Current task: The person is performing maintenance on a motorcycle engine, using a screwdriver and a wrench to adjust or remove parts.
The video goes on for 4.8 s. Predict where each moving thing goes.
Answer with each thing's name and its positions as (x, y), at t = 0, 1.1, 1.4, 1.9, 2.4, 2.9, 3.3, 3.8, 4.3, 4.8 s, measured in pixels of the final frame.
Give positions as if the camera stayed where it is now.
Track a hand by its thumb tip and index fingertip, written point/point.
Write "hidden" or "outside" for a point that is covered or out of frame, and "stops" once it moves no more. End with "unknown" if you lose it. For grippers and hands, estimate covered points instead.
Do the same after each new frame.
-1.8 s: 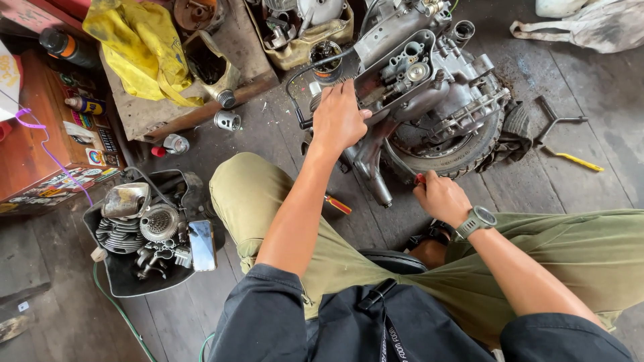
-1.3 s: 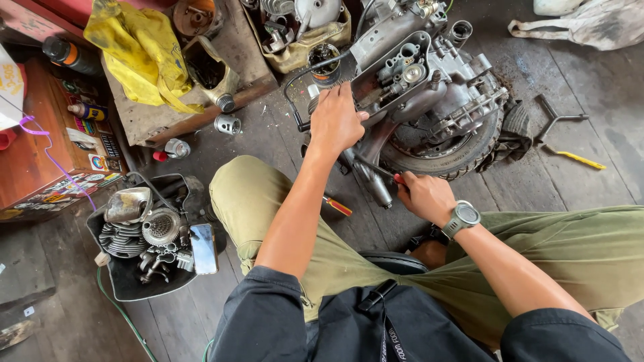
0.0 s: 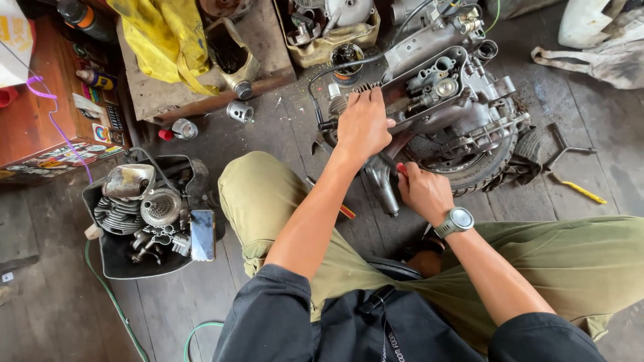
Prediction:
wire brush with red handle: (396, 166) (391, 156) (390, 151) (381, 166) (384, 177) (380, 176) (381, 180) (386, 177) (384, 187) (375, 198)
left hand: (394, 126)/(376, 99) (393, 127)/(376, 97) (394, 126)/(376, 97) (394, 125)/(376, 95) (394, 127)/(376, 97) (395, 126)/(378, 96) (387, 123)/(371, 94) (357, 142)/(344, 111) (344, 132)/(345, 116) (346, 133)/(347, 119)
right hand: (400, 179)/(410, 175) (401, 162)/(403, 159) (396, 156)/(400, 154) (385, 172)/(393, 177) (391, 190)/(390, 180) (379, 180)/(384, 175) (381, 186)/(384, 182) (383, 179)/(383, 176) (378, 196)/(380, 191) (370, 209)/(369, 202)

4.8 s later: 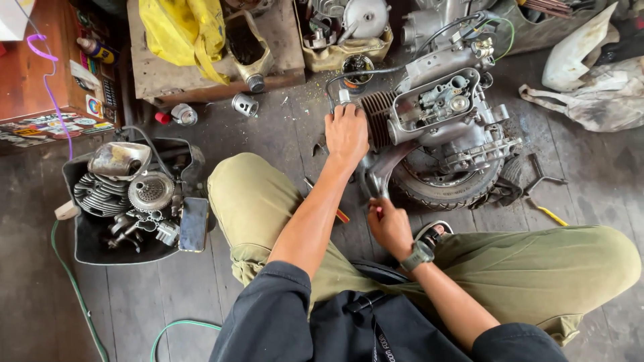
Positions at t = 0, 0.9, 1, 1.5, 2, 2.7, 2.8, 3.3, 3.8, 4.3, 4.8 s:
wire brush with red handle: (376, 201) (386, 184) (389, 179) (398, 185) (458, 187) (439, 177) (459, 158) (411, 156) (379, 150) (369, 151) (382, 158)
left hand: (355, 135)/(358, 122) (353, 136)/(358, 124) (354, 136)/(359, 124) (352, 136)/(358, 120) (352, 136)/(356, 117) (313, 124)/(312, 102) (312, 124)/(310, 110) (318, 87)/(319, 75) (290, 63)/(301, 55) (291, 77)/(300, 73) (297, 78)/(301, 76)
right hand: (370, 211)/(370, 205) (384, 190)/(389, 188) (388, 184)/(393, 184) (396, 190)/(400, 190) (465, 201)/(469, 192) (464, 195)/(463, 179) (479, 180)/(482, 159) (404, 181)/(408, 171) (375, 165)/(380, 164) (366, 167)/(375, 169) (380, 177)/(388, 180)

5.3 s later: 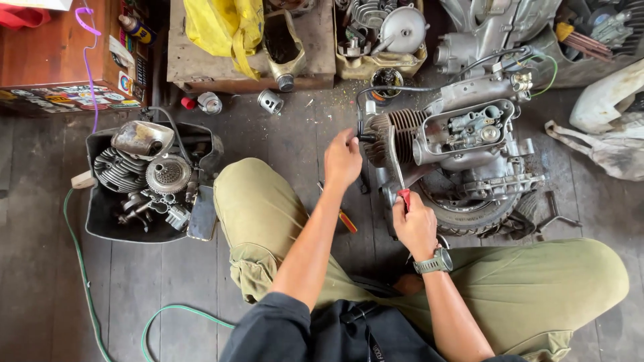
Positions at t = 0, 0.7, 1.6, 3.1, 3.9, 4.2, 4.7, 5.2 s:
wire brush with red handle: (399, 181) (395, 180) (393, 177) (391, 178) (389, 177) (391, 178) (387, 179) (384, 178)
left hand: (354, 141)/(351, 132) (347, 145)/(351, 132) (381, 144)/(350, 127) (391, 155)/(353, 126) (391, 155)/(356, 129) (394, 155)/(362, 130) (388, 155)/(357, 131) (386, 156)/(356, 129)
right hand: (399, 200)/(404, 200) (393, 199)/(398, 205) (392, 200)/(400, 206) (390, 193)/(394, 200) (389, 194)/(394, 202) (389, 195)/(395, 204) (385, 194)/(389, 203) (382, 194)/(388, 204)

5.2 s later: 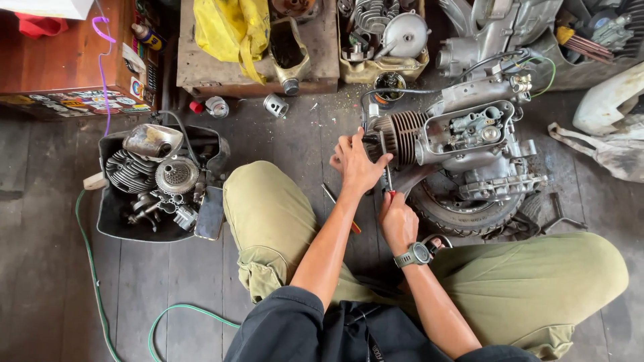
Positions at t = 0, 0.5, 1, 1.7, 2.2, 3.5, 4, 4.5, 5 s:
wire brush with red handle: (388, 179) (404, 180) (392, 180) (393, 182) (383, 181) (391, 176) stops
left hand: (391, 158)/(362, 131) (302, 101)/(301, 98) (336, 133)/(338, 131) (341, 137)/(344, 135) (345, 134)/(348, 131) (356, 136)/(357, 134) stops
right hand: (387, 195)/(393, 205) (403, 195)/(407, 203) (390, 195)/(397, 202) (390, 194)/(393, 198) (381, 195)/(384, 198) (387, 191)/(389, 194) stops

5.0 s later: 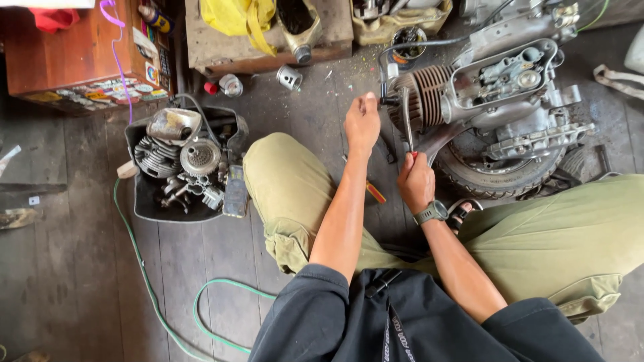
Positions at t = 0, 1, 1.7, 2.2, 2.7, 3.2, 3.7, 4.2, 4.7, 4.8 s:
left hand: (373, 95)/(369, 98) (363, 97)/(371, 99) (362, 97)/(370, 99) (382, 97)/(369, 97) (415, 119)/(367, 87) (421, 120)/(363, 87) (413, 120)/(365, 88) (402, 106)/(364, 89) (349, 104)/(351, 94) (348, 104)/(351, 94)

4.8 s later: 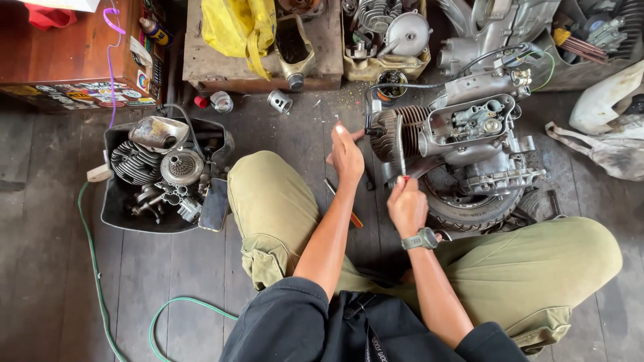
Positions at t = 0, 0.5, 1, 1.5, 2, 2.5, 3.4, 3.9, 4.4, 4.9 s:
wire brush with red handle: (402, 166) (401, 166) (397, 164) (385, 168) (380, 171) (376, 170) (373, 168) (378, 153) (380, 147) (379, 147)
left hand: (339, 130)/(341, 122) (338, 130)/(341, 121) (334, 131)/(340, 122) (331, 130)/(339, 121) (332, 130)/(340, 120) (332, 130)/(340, 121) (376, 158)/(351, 117) (376, 160)/(358, 119) (379, 152)/(359, 115) (378, 156)/(358, 118)
right hand: (398, 180)/(403, 187) (398, 179)/(403, 187) (393, 176)/(395, 180) (379, 182)/(382, 187) (376, 184)/(377, 187) (366, 180)/(369, 183) (363, 180)/(360, 188) (359, 186)/(358, 182) (354, 186)/(357, 172) (359, 185)/(364, 172)

